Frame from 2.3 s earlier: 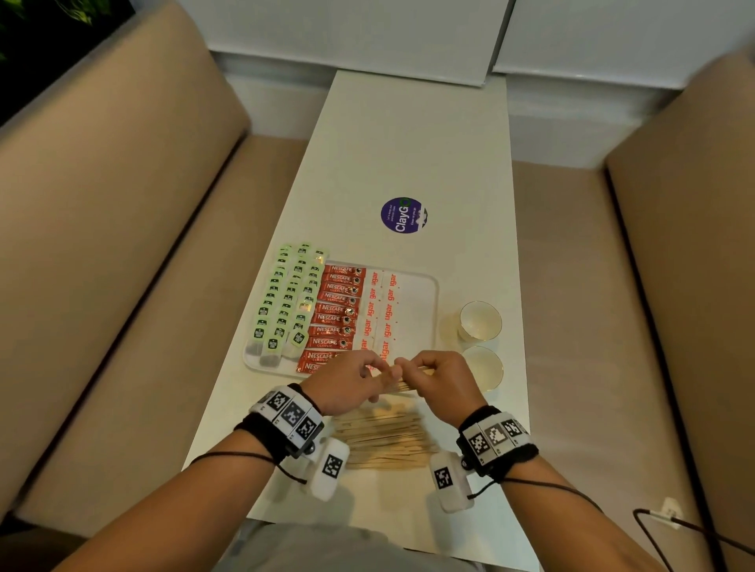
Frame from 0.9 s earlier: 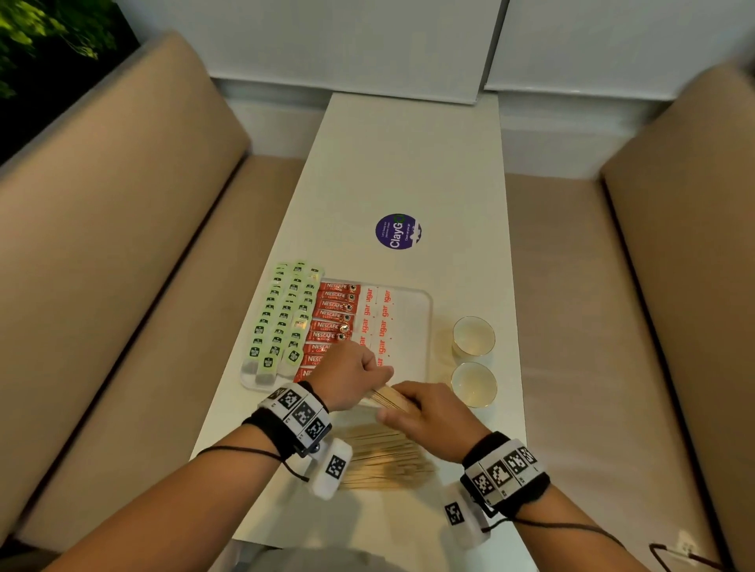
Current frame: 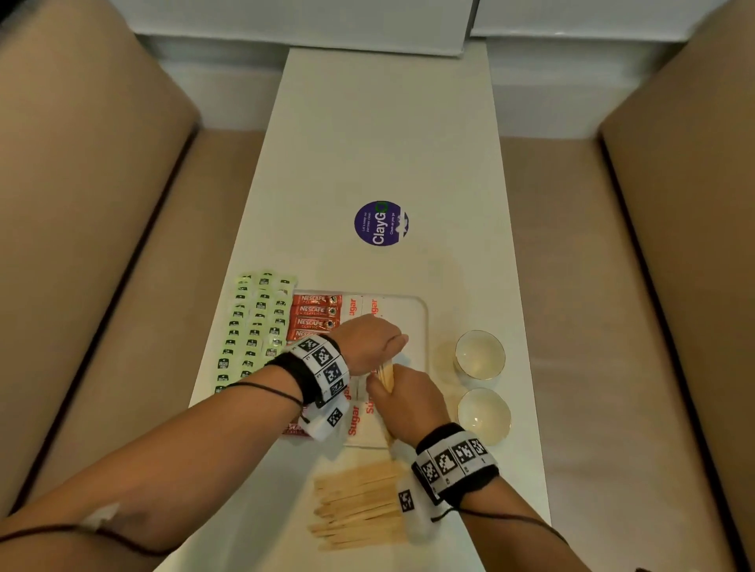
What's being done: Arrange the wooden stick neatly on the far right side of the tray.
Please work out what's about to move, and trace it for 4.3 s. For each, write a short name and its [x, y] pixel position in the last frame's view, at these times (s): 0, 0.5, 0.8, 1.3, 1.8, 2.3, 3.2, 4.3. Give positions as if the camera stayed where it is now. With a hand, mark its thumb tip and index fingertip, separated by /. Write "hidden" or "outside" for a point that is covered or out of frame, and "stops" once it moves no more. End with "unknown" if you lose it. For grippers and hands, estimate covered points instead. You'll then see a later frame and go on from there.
first bundle of wooden stir sticks: [386, 377] [397, 323] [394, 320] [394, 333] stops
left hand: [405, 334]/[379, 352] [382, 295]/[383, 296] [381, 309]/[384, 310] [384, 316]/[381, 308] [391, 324]/[388, 302] [385, 328]/[384, 298] [384, 344]/[384, 302] [385, 349]/[382, 301]
right hand: [370, 375]/[386, 395] [388, 326]/[397, 343] [387, 323]/[395, 338] [396, 325]/[407, 337] [404, 340]/[399, 341] [413, 351]/[401, 349] [390, 384]/[378, 385] [399, 370]/[391, 357]

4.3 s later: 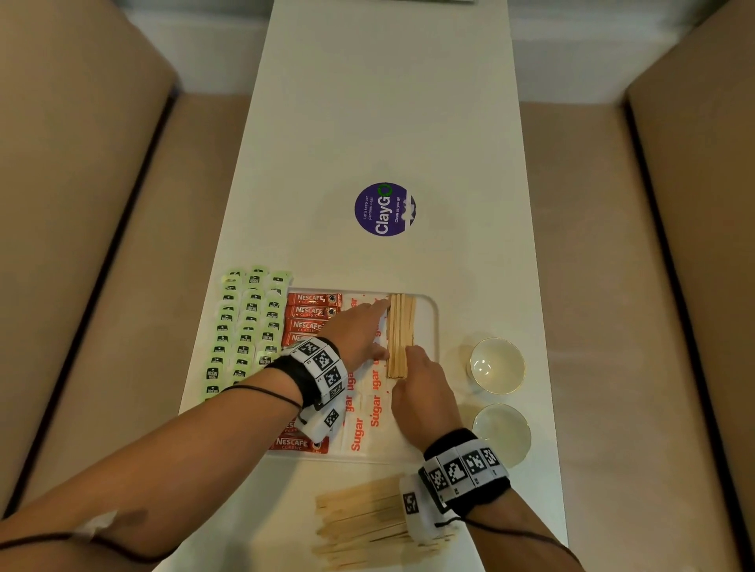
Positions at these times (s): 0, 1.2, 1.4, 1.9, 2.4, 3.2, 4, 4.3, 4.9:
left hand: [390, 355]/[386, 300] [363, 470]/[362, 442] [363, 515]/[362, 467] [361, 566]/[357, 501] [355, 529]/[358, 506] [362, 516]/[352, 507] [361, 512]/[356, 506] [367, 526]/[360, 509] [359, 521]/[343, 515]
right hand: [406, 382]/[397, 367] [389, 482]/[378, 451] [379, 527]/[374, 495] [384, 554]/[370, 496] [384, 521]/[376, 500] [374, 518]/[380, 508] [380, 513]/[389, 510] [374, 517]/[377, 503] [368, 520]/[388, 510]

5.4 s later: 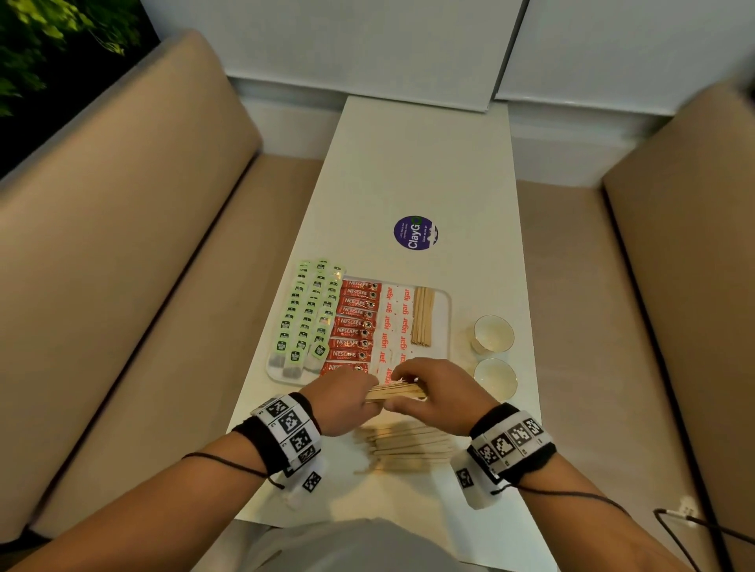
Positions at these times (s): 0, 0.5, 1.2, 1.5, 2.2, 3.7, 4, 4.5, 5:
second bundle of wooden stir sticks: [393, 392] [392, 369] [375, 364] [376, 348] [366, 362] [375, 351] [405, 352] [438, 319] [432, 309]
left hand: [382, 397]/[368, 404] [392, 379]/[383, 383] [382, 391]/[382, 364] [384, 350]/[380, 344] [353, 312]/[360, 310] [383, 313]/[364, 327] [418, 315]/[397, 323] [439, 270]/[427, 283] [413, 312]/[415, 305]
right hand: [386, 399]/[391, 377] [418, 326]/[399, 356] [391, 338]/[396, 361] [397, 326]/[398, 351] [348, 374]/[360, 368] [356, 354]/[371, 366] [390, 342]/[414, 362] [427, 317]/[441, 323] [428, 312]/[437, 315]

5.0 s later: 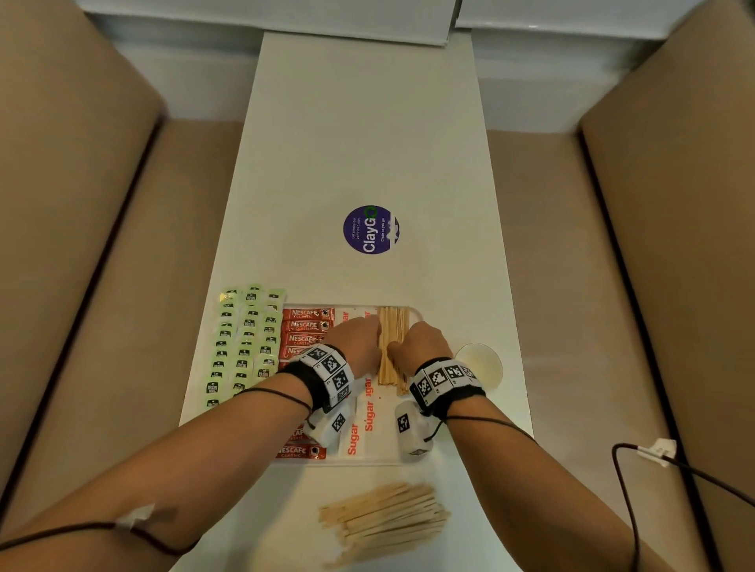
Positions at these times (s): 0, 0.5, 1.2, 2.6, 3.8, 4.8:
left hand: [377, 346]/[378, 334] [378, 352]/[378, 340] [386, 355]/[384, 337] [371, 351]/[379, 324] [382, 360]/[384, 340] [384, 360]/[386, 340]
right hand: [396, 346]/[406, 352] [410, 338]/[414, 351] [417, 344]/[417, 349] [401, 417]/[395, 422] [381, 401]/[381, 407] [393, 411]/[400, 416]

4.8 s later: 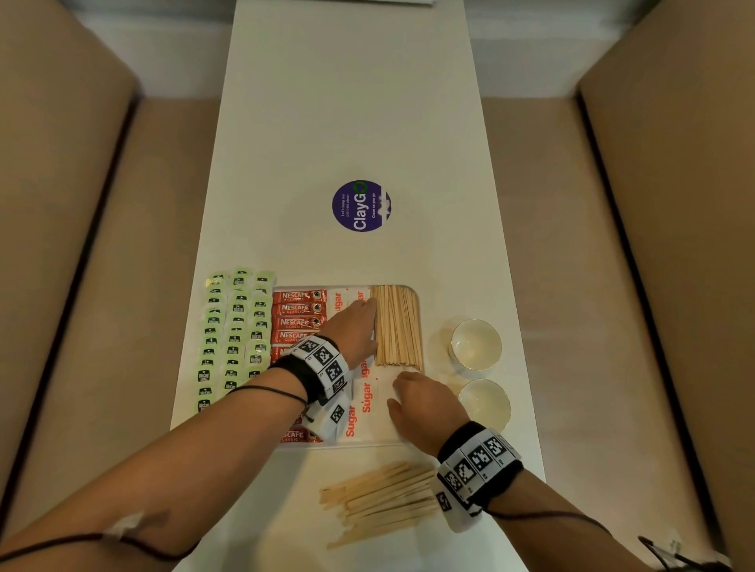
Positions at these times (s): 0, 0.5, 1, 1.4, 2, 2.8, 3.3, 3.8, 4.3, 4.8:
left hand: [380, 341]/[381, 320] [380, 341]/[380, 320] [380, 342]/[381, 320] [379, 342]/[380, 321] [378, 344]/[379, 322] [356, 398]/[356, 361] [351, 498]/[353, 450] [360, 546]/[354, 487] [374, 520]/[371, 489] [368, 511]/[366, 498]
right hand: [390, 392]/[397, 396] [396, 393]/[407, 403] [397, 388]/[402, 387] [395, 390]/[402, 392] [398, 360]/[398, 324] [391, 411]/[382, 374] [386, 501]/[379, 455] [394, 529]/[386, 468] [397, 504]/[400, 483] [401, 501]/[402, 489]

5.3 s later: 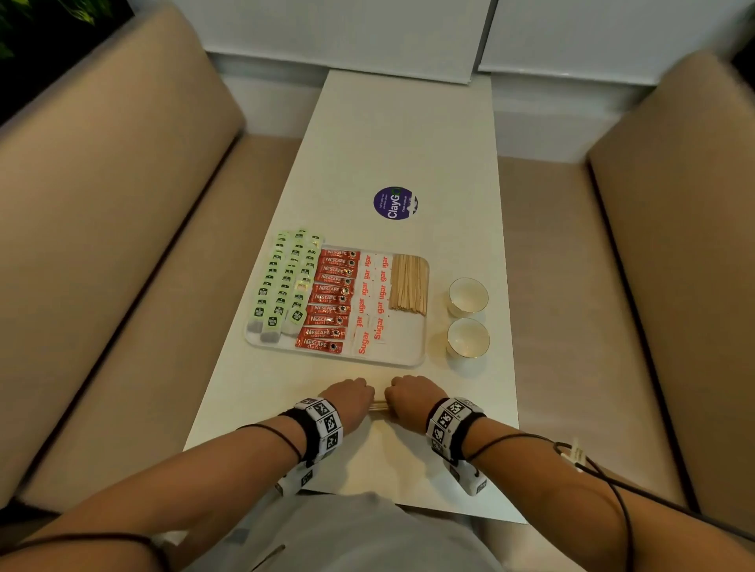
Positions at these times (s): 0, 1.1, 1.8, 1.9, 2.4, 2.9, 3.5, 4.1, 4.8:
third bundle of wooden stir sticks: [380, 405] [385, 388] [405, 359] [412, 357] [409, 349] [409, 344] [396, 357] [402, 335] [405, 327]
left hand: [359, 401]/[361, 399] [369, 389]/[370, 385] [404, 372]/[385, 378] [409, 373]/[387, 374] [408, 368]/[393, 369] [414, 361]/[400, 362] [394, 371]/[383, 366] [414, 296]/[386, 323] [404, 288]/[381, 317]
right hand: [387, 407]/[396, 401] [391, 392]/[398, 388] [412, 334]/[414, 349] [421, 315]/[419, 341] [416, 317]/[415, 342] [420, 315]/[424, 335] [395, 364]/[404, 358] [397, 345]/[410, 352] [393, 329]/[399, 328]

